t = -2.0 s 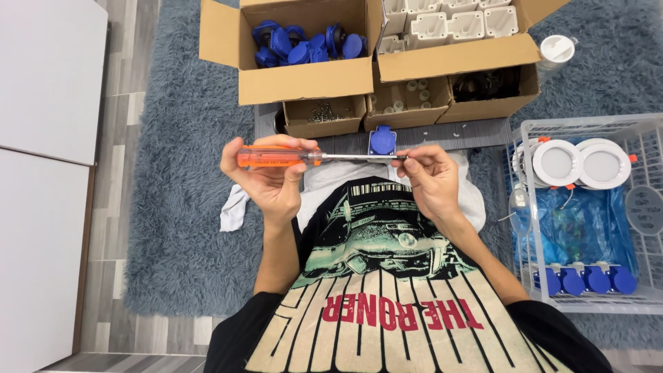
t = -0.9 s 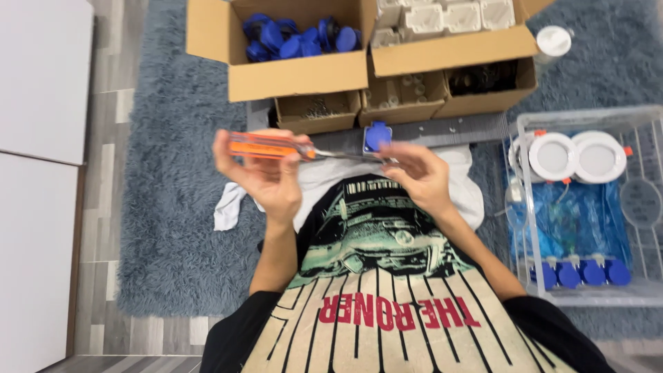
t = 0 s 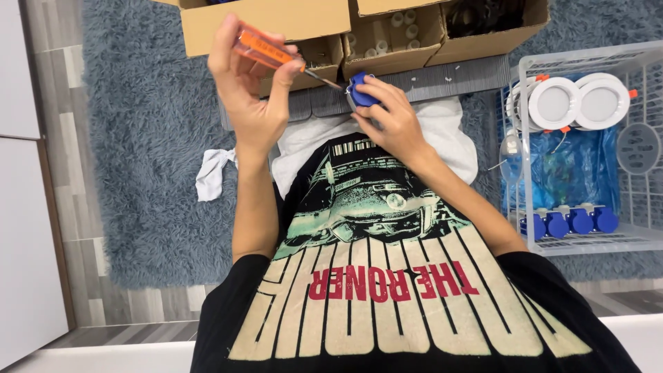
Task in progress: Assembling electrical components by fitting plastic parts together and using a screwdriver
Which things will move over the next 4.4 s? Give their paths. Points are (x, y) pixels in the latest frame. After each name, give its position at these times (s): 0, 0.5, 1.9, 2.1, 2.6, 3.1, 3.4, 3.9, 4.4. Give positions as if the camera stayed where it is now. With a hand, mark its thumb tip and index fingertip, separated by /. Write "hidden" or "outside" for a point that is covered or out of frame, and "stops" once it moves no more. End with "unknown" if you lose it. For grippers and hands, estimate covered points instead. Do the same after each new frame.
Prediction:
orange-handled screwdriver: (288, 60) (316, 39) (333, 50) (336, 52) (336, 52) (337, 51) (335, 49) (339, 49) (339, 52)
left hand: (300, 64)/(236, 22) (335, 52)/outside (350, 43)/outside (324, 33)/outside (322, 34)/outside (341, 41)/outside (357, 51)/(341, 2) (357, 54)/(344, 6) (342, 44)/outside

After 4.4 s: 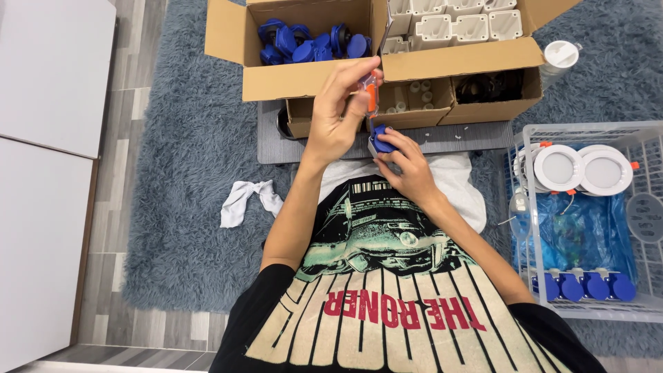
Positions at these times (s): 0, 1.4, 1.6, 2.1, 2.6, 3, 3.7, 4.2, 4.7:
left hand: (372, 94)/(377, 62) (366, 86)/(380, 61) (384, 97)/(381, 64) (379, 94)/(379, 63) (373, 93)/(376, 63) (364, 88)/(375, 60) (383, 101)/(385, 69) (393, 107)/(390, 72) (393, 118)/(392, 79)

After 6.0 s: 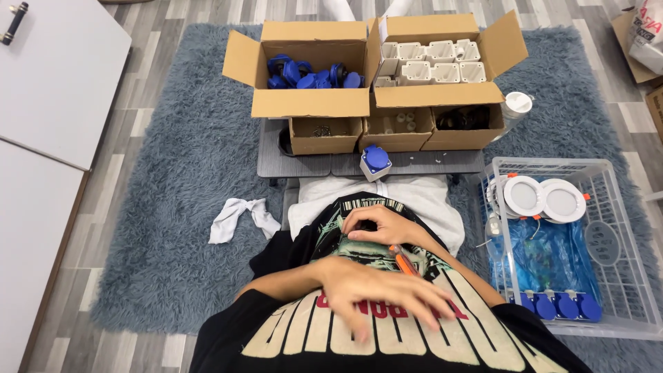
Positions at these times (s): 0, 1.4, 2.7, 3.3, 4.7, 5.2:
orange-handled screwdriver: (400, 259) (418, 247) (360, 199) stops
white socket box with blue cap: (375, 163) (375, 163) (375, 163) (375, 163) (384, 183) (387, 187)
left hand: (363, 345)/(429, 326) (358, 349)/(427, 337) (341, 299)/(340, 294) (369, 212)/(373, 202) (386, 199)/(383, 166) (378, 199)/(381, 167)
right hand: (352, 237)/(350, 235) (377, 219)/(385, 215) (350, 225)/(347, 219) (369, 207)/(368, 200) (374, 196)/(392, 158) (385, 205)/(393, 169)

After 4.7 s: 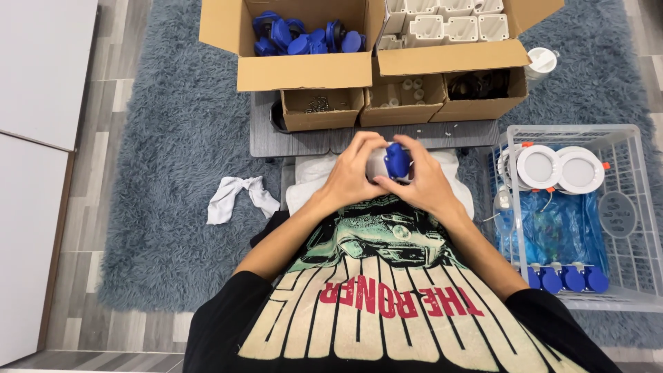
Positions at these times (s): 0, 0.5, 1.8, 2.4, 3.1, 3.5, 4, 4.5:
left hand: (390, 181)/(387, 146) (382, 183)/(385, 146) (373, 175)/(386, 157) (386, 199)/(385, 153) (372, 175)/(383, 152) (387, 199)/(386, 154) (377, 180)/(382, 149) (384, 188)/(382, 151)
right hand: (377, 179)/(397, 136) (390, 189)/(398, 150) (388, 196)/(390, 166) (397, 184)/(399, 152) (388, 197)/(392, 161) (407, 170)/(397, 144) (390, 193)/(397, 157) (401, 179)/(397, 145)

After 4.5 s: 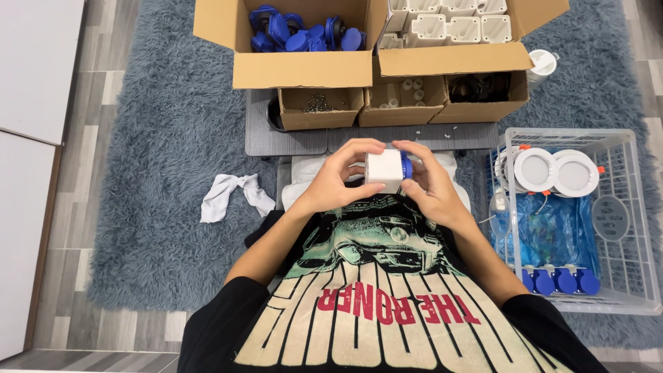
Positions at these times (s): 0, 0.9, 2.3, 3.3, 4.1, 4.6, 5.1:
orange-handled screwdriver: (367, 183) (367, 183) (367, 183) (367, 183) (384, 176) (406, 176) (422, 176)
white socket box with blue cap: (387, 170) (385, 174) (391, 175) (453, 163) (574, 220) (629, 246) (606, 271)
left hand: (383, 189)/(382, 150) (366, 172)/(380, 152) (372, 178)/(380, 150) (383, 197)/(386, 159) (383, 202)/(389, 183) (391, 202)/(398, 179) (401, 199)/(410, 178)
right hand: (401, 180)/(398, 145) (389, 193)/(397, 164) (389, 195)/(396, 167) (448, 175)/(457, 139) unknown

